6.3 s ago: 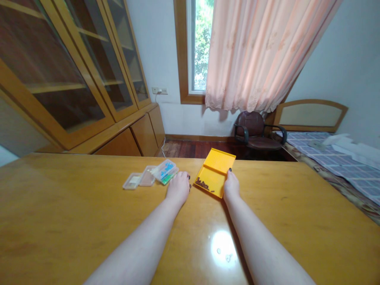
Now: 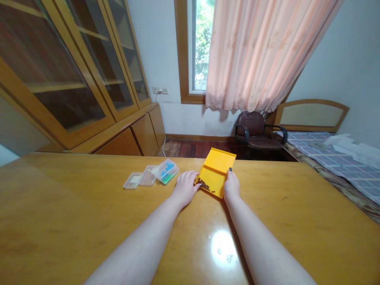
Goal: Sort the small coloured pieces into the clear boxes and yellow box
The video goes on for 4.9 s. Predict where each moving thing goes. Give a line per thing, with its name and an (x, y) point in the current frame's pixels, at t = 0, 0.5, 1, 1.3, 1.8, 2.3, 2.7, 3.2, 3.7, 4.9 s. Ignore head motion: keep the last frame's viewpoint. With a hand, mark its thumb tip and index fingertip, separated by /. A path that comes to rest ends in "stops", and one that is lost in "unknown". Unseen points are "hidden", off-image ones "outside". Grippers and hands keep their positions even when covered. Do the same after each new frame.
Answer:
left hand: (198, 184)/(199, 176) (189, 182)/(188, 180) (188, 180)/(188, 181) (198, 184)/(201, 177) (192, 183)/(193, 182) (197, 185)/(195, 185) (199, 186)/(195, 185) (197, 185)/(195, 184) (197, 185)/(195, 184) (192, 182)/(193, 183)

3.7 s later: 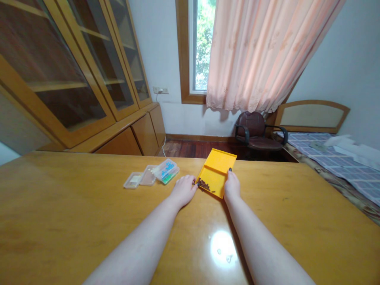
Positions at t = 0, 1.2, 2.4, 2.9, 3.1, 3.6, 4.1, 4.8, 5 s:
yellow hinged box: (217, 173) (218, 172) hidden (215, 173) (215, 173) (214, 170) (214, 170) (209, 176) (209, 177)
left hand: (197, 185)/(196, 184) (192, 182)/(193, 183) (199, 189)/(200, 190) (200, 185)/(200, 174) (203, 193)/(200, 169) (201, 187)/(202, 174) (200, 185)/(201, 172) (198, 183)/(196, 169) (201, 187)/(198, 169)

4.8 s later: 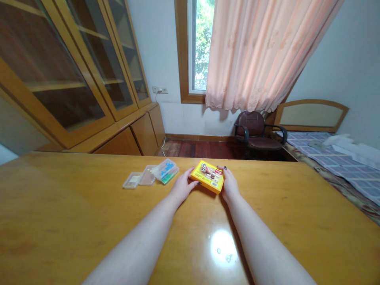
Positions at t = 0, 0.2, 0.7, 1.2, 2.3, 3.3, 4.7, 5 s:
yellow hinged box: (208, 176) (208, 177) (206, 177) (207, 180) (204, 172) (200, 174) (197, 181) (197, 181)
clear box of blue pieces: (166, 169) (166, 169) (166, 169) (166, 169) (167, 167) (177, 166) (200, 175) (200, 175)
clear box of green pieces: (168, 177) (168, 177) (168, 177) (168, 177) hidden hidden (174, 172) (173, 171)
left hand: (198, 182)/(195, 169) (200, 187)/(197, 169) (200, 186)/(196, 167) (198, 186)/(199, 172) (184, 178)/(178, 165) (176, 173)/(173, 163) (180, 177)/(179, 168) (179, 178)/(175, 168)
right hand: (222, 168)/(219, 168) (219, 171)/(220, 168) (215, 172)/(216, 168) (215, 175)/(215, 171) (208, 182)/(208, 172) (205, 183)/(205, 173) (206, 181)/(204, 170) (206, 181)/(204, 169)

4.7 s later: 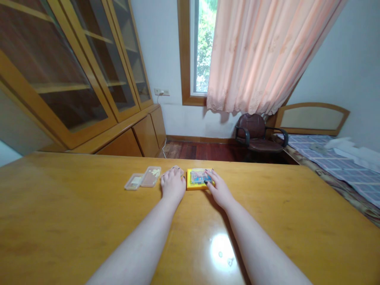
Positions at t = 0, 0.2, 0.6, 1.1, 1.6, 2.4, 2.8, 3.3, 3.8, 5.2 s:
clear box of green pieces: (176, 173) (175, 173) (176, 173) (199, 174) stops
left hand: (182, 179)/(180, 170) (180, 180)/(177, 169) (178, 178)/(178, 170) (197, 181)/(196, 170) (195, 180)/(188, 164) (198, 185)/(190, 165) (196, 184)/(190, 165) (197, 185)/(190, 166) (197, 185)/(191, 168) (192, 186)/(191, 169)

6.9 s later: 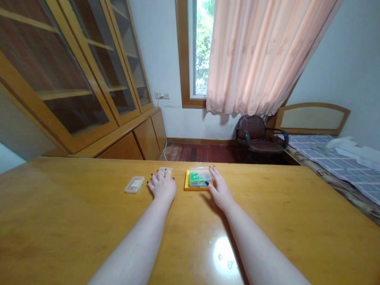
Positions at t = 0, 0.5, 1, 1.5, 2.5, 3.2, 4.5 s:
clear box of pale yellow pieces: (163, 174) (171, 167) (198, 172) stops
small clear box of white pieces: (134, 184) (134, 184) (134, 184) (134, 184) (134, 184) (134, 184) (152, 169)
left hand: (172, 179)/(167, 171) (174, 174)/(173, 165) (196, 185)/(194, 169) (195, 183)/(186, 163) (195, 184)/(189, 167) (195, 184)/(189, 165) (156, 172)/(149, 165)
right hand: (208, 183)/(209, 169) (208, 183)/(206, 174) (209, 184)/(207, 173) (209, 183)/(210, 170) (211, 181)/(210, 172) (212, 181)/(210, 172) (215, 179)/(213, 172)

